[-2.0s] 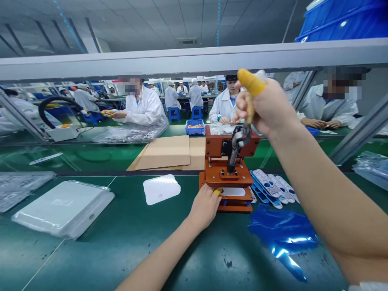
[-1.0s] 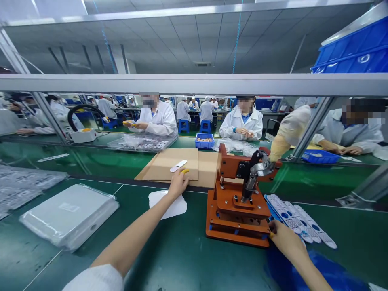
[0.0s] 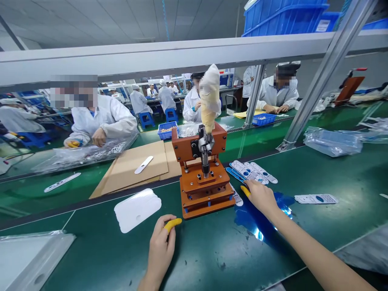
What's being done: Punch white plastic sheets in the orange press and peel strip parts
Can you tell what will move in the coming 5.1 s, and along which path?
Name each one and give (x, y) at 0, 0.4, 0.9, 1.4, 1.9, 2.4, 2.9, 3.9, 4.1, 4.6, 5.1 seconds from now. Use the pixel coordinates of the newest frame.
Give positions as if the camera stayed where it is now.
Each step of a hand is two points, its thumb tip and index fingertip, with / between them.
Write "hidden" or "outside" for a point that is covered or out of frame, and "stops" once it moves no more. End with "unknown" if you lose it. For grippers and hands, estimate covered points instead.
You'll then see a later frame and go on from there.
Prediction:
white perforated strip part: (236, 196) (239, 186) (254, 199) (213, 235) (199, 251) (171, 225) (198, 232) (207, 199) (208, 198) (208, 198) hidden
blue protective film strip: hidden hidden (256, 201) (219, 231) (204, 256) (273, 221) hidden hidden hidden hidden hidden
white oblong plastic cover with hole: hidden hidden hidden hidden hidden hidden hidden (151, 218) (151, 220) (213, 220) (212, 197)
left hand: (172, 228)/(177, 224) (172, 227)/(177, 223) (198, 235)/(202, 221) (223, 233)/(225, 255) (198, 213)/(214, 234) (157, 222)/(160, 214) (191, 235)/(184, 217) (136, 230)/(138, 226) (137, 228)/(137, 238) (196, 213)/(193, 232) (191, 205)/(189, 193)
right hand: (244, 187)/(243, 185) (248, 195)/(243, 190) (268, 203)/(258, 196) (230, 218)/(231, 219) (225, 232)/(219, 235) (285, 215)/(279, 207) (228, 235)/(225, 220) (226, 194)/(225, 189) (241, 195)/(235, 190) (229, 225)/(225, 209) (226, 196)/(222, 187)

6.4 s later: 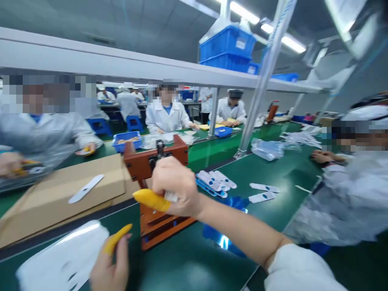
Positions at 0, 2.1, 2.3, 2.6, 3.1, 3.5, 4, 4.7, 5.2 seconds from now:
press lever with cloth-wrapped handle: (170, 188) hidden (175, 123) stops
white perforated strip part: hidden hidden outside outside outside outside (122, 270) (186, 225) (177, 218)
blue protective film strip: hidden hidden outside outside outside outside (235, 227) hidden hidden
white oblong plastic cover with hole: outside outside outside outside outside outside outside outside (89, 285)

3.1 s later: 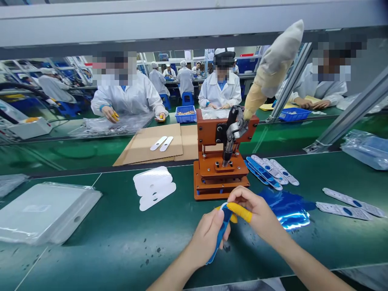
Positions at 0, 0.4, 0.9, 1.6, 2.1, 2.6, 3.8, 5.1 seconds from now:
press lever with cloth-wrapped handle: (273, 69) (273, 69) (273, 69) (273, 69) (273, 69) (273, 69) (273, 69) (275, 106)
white perforated strip part: (219, 233) (218, 240) (183, 199) (233, 192) (224, 183) (223, 182) hidden hidden
blue protective film strip: (219, 233) (218, 241) (285, 217) hidden hidden hidden hidden hidden
white oblong plastic cover with hole: (158, 196) (158, 196) (158, 196) (158, 196) (163, 198) (178, 204) (224, 183) (222, 184)
left hand: (222, 208)/(228, 233) (218, 202)/(233, 234) (171, 192)/(173, 187) (174, 208)/(172, 195) (157, 205)/(157, 204) (169, 200)/(171, 212) (197, 189)/(200, 180) (211, 199)/(219, 192)
right hand: (228, 203)/(231, 206) (235, 206)/(231, 210) (296, 214)/(291, 206) (249, 198)/(247, 188) (237, 183)/(237, 174) (245, 186)/(244, 178) (236, 185)/(235, 176) (235, 101)/(244, 107)

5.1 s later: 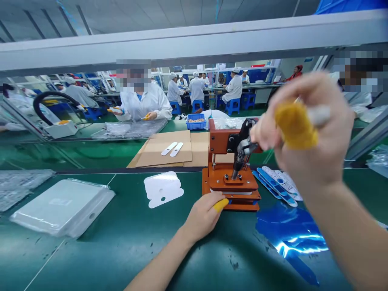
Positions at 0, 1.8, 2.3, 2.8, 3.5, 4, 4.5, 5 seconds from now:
press lever with cloth-wrapped handle: (291, 123) (278, 97) stops
white oblong plastic cover with hole: (232, 192) (181, 155) stops
white perforated strip part: hidden hidden (238, 232) (221, 222) (226, 220) (241, 192) (231, 191) (232, 189)
blue protective film strip: hidden hidden (240, 223) (228, 229) hidden hidden hidden hidden
white oblong plastic cover with hole: (166, 198) (166, 198) (166, 198) (166, 198) (166, 198) (166, 198) (168, 209) (216, 220)
left hand: (220, 206)/(228, 200) (224, 226)/(230, 210) (242, 222)/(239, 250) (202, 196)/(214, 203) (216, 220)/(209, 200) (165, 207)/(167, 200) (168, 212)/(165, 211) (207, 212)/(207, 226)

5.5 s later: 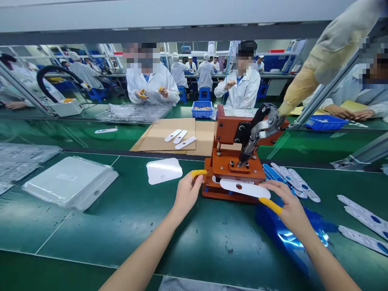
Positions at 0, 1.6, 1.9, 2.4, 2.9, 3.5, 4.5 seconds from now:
press lever with cloth-wrapped handle: (323, 62) (271, 158) (331, 42) (316, 73) stops
white oblong plastic cover with hole: (245, 188) hidden (239, 180) (195, 182) (185, 134) stops
white perforated strip part: hidden hidden hidden hidden (274, 180) (294, 199) (223, 211)
blue protective film strip: hidden hidden hidden hidden (273, 179) (292, 204) (226, 217)
left hand: (204, 176)/(208, 175) (189, 176)/(193, 173) (222, 188)/(230, 185) (187, 190)/(187, 185) (187, 138)/(186, 136) (233, 215)/(243, 202) (218, 185)/(227, 194)
right hand: (260, 198)/(258, 188) (247, 158)/(255, 157) outside (345, 127)/(380, 82) (288, 186)/(284, 180) (316, 204)/(302, 195) (247, 221)/(243, 224)

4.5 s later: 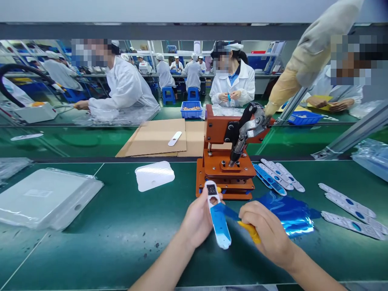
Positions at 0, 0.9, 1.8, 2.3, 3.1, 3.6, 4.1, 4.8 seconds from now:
press lever with cloth-wrapped handle: (308, 58) (308, 58) (308, 58) (308, 58) (308, 58) (308, 58) (308, 58) (261, 73)
white perforated strip part: (218, 214) (221, 212) (226, 183) (226, 183) (226, 183) hidden hidden hidden
white oblong plastic cover with hole: hidden hidden (158, 181) (162, 188) (233, 184) (226, 182) (225, 182) (231, 182)
left hand: (211, 188)/(221, 197) (213, 218)/(204, 191) (148, 188)/(154, 183) (156, 189)/(156, 192) (195, 181)/(197, 178) (202, 185)/(206, 180) (182, 180)/(185, 175) (222, 184)/(222, 181)
right hand: (242, 222)/(238, 226) (239, 224)/(237, 209) (239, 185)/(239, 174) (265, 191)/(261, 183) (249, 190)/(249, 182) (239, 182)/(241, 172) (281, 144)/(270, 139) (270, 12)/(249, 33)

